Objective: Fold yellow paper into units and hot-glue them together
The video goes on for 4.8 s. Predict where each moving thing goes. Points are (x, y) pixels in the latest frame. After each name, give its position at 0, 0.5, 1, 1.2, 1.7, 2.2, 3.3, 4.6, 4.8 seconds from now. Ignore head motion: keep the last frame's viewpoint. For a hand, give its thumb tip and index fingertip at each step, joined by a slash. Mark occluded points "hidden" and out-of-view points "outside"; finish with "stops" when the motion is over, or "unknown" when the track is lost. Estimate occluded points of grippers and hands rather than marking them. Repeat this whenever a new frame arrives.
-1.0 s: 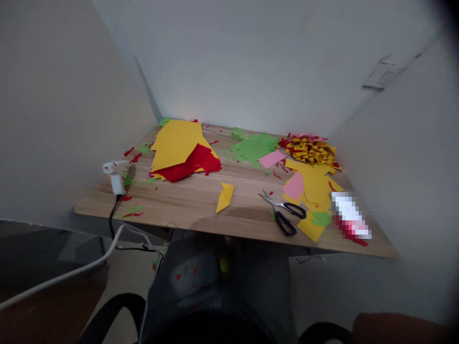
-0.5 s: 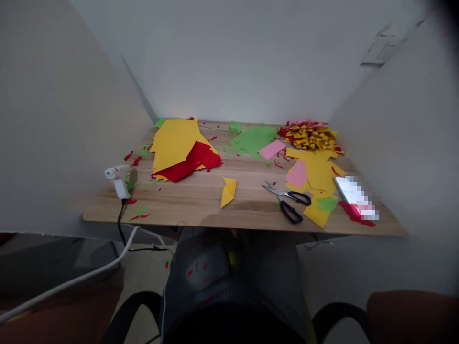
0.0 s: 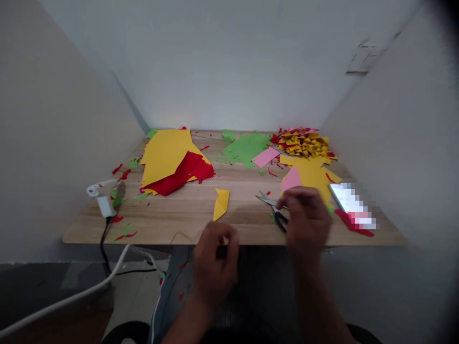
folded yellow paper: (222, 204) (234, 197) (241, 198) (242, 204) (241, 209) (242, 205) (247, 212) (240, 205) (239, 206)
left hand: (233, 231)/(232, 221) (221, 206)/(225, 204) (232, 205)/(232, 198) (235, 208)/(228, 216) (237, 210)/(234, 218) (232, 201)/(229, 214) (241, 217)/(240, 207) (232, 204)/(222, 187) (236, 205)/(235, 196)
right hand: (291, 203)/(287, 199) (240, 203)/(243, 185) (239, 205)/(243, 209) (239, 206)/(239, 211) (249, 197)/(248, 210) (252, 194)/(249, 212) (248, 200)/(248, 194) (249, 197)/(252, 190) (249, 199)/(254, 191)

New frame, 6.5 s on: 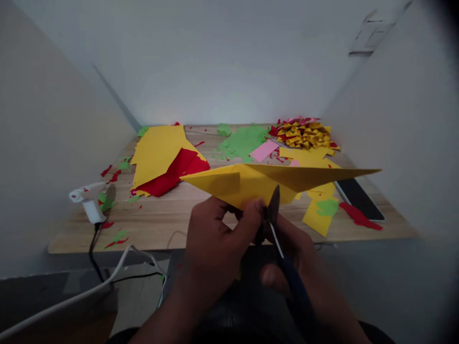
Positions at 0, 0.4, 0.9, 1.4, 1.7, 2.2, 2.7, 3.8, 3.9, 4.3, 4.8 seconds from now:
folded yellow paper: (262, 182) (254, 184) (250, 183) (245, 182) (247, 184) (247, 185) (243, 184) (236, 200) (235, 198) (233, 199) (227, 203)
black-handled scissors: (277, 241) (271, 241) (269, 239) (264, 235) (264, 237) (263, 236) (263, 234) (282, 193) stops
left hand: (255, 200)/(260, 211) (250, 199)/(254, 217) (251, 198)/(252, 219) (249, 194)/(253, 213) (249, 196)/(252, 212) (250, 197)/(251, 215) (249, 197)/(249, 219) (238, 205)/(235, 213) (239, 209)/(237, 213) (246, 215)/(249, 206) (235, 207)/(237, 213)
right hand: (260, 276)/(249, 219) (253, 284)/(246, 225) (247, 274)/(243, 223) (240, 269)/(239, 228) (241, 260)/(242, 252) (243, 252)/(240, 230) (243, 249)/(238, 230) (259, 197)/(258, 184) (239, 207)/(235, 192) (234, 211)/(231, 197) (234, 217)/(226, 205)

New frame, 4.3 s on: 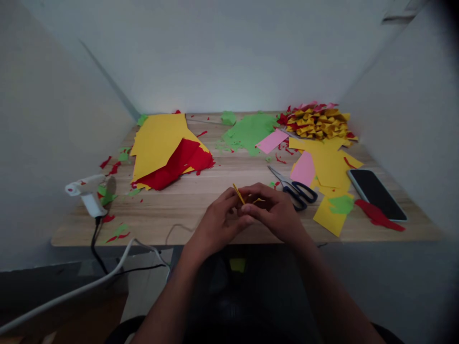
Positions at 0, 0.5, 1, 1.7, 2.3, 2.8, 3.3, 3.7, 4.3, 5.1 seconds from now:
folded yellow paper: (239, 195) (232, 199) (242, 203) (244, 214) (246, 215) (249, 217) (247, 212) (245, 223) (248, 259) (239, 229)
left hand: (254, 214)/(256, 203) (240, 204)/(243, 210) (229, 211)/(235, 216) (234, 225)/(240, 223) (233, 223)/(237, 210) (236, 221)/(232, 202) (237, 242)/(240, 235) (239, 243)/(243, 242) (252, 230)/(250, 229) (232, 205)/(232, 203)
right hand: (240, 208)/(237, 193) (239, 215)/(231, 202) (258, 211)/(245, 211) (261, 223)/(252, 216) (258, 226)/(258, 225) (265, 237)/(260, 232) (251, 242)/(246, 232) (254, 243)/(251, 244) (261, 225)/(258, 224) (248, 211)/(246, 208)

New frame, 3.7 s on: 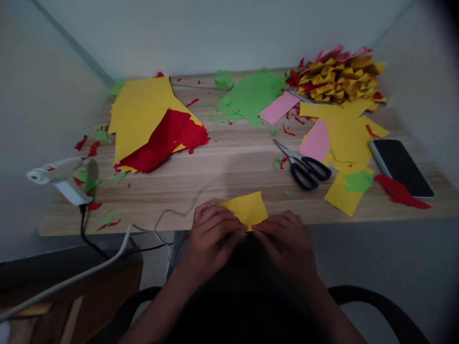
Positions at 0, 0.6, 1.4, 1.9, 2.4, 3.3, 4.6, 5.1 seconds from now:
folded yellow paper: (246, 209) (251, 257) (239, 216) (246, 214) (243, 216) (245, 215) (261, 260) (267, 341)
left hand: (239, 232)/(244, 231) (255, 223)/(253, 219) (230, 191)/(231, 187) (238, 212)/(242, 193) (237, 213)/(239, 194) (236, 210)/(241, 196) (264, 224)/(257, 224) (274, 308)/(256, 300)
right hand: (257, 231)/(253, 232) (266, 216)/(262, 216) (248, 194)/(246, 191) (249, 188)/(248, 189) (253, 205)/(240, 196) (259, 211)/(249, 200) (291, 228)/(282, 236) (300, 292)/(299, 292)

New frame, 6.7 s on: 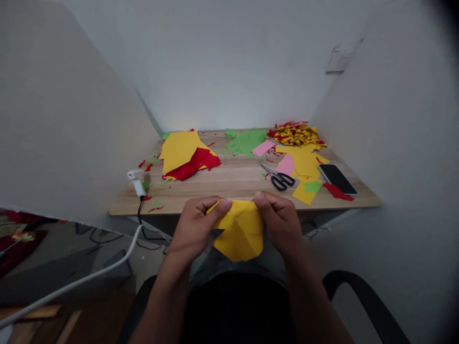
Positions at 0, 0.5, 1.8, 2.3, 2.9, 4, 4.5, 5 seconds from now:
folded yellow paper: (239, 229) (238, 243) (230, 229) (245, 203) (245, 212) (234, 188) (234, 196) (233, 196)
left hand: (234, 201)/(231, 218) (240, 219)/(228, 231) (228, 209)/(231, 212) (225, 218)/(222, 220) (233, 215)/(235, 203) (233, 195)/(237, 199) (227, 214)/(234, 208) (229, 211)/(230, 209)
right hand: (253, 197)/(261, 218) (241, 208)/(245, 218) (244, 216)/(233, 217) (254, 229)/(245, 243) (252, 205)/(248, 201) (250, 198)/(244, 199) (240, 211)/(236, 208) (239, 206)/(241, 210)

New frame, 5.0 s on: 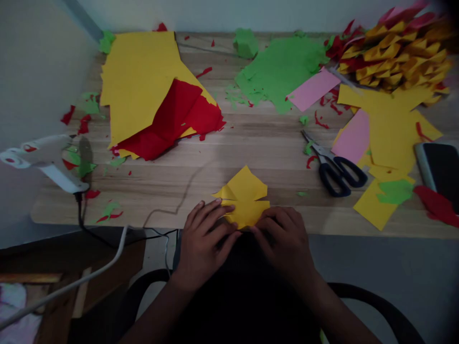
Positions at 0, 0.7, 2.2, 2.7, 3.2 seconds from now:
right hand: (254, 224)/(257, 230) (261, 237)/(250, 232) (260, 231)/(253, 227) (253, 216)/(259, 220) (265, 218)/(262, 216)

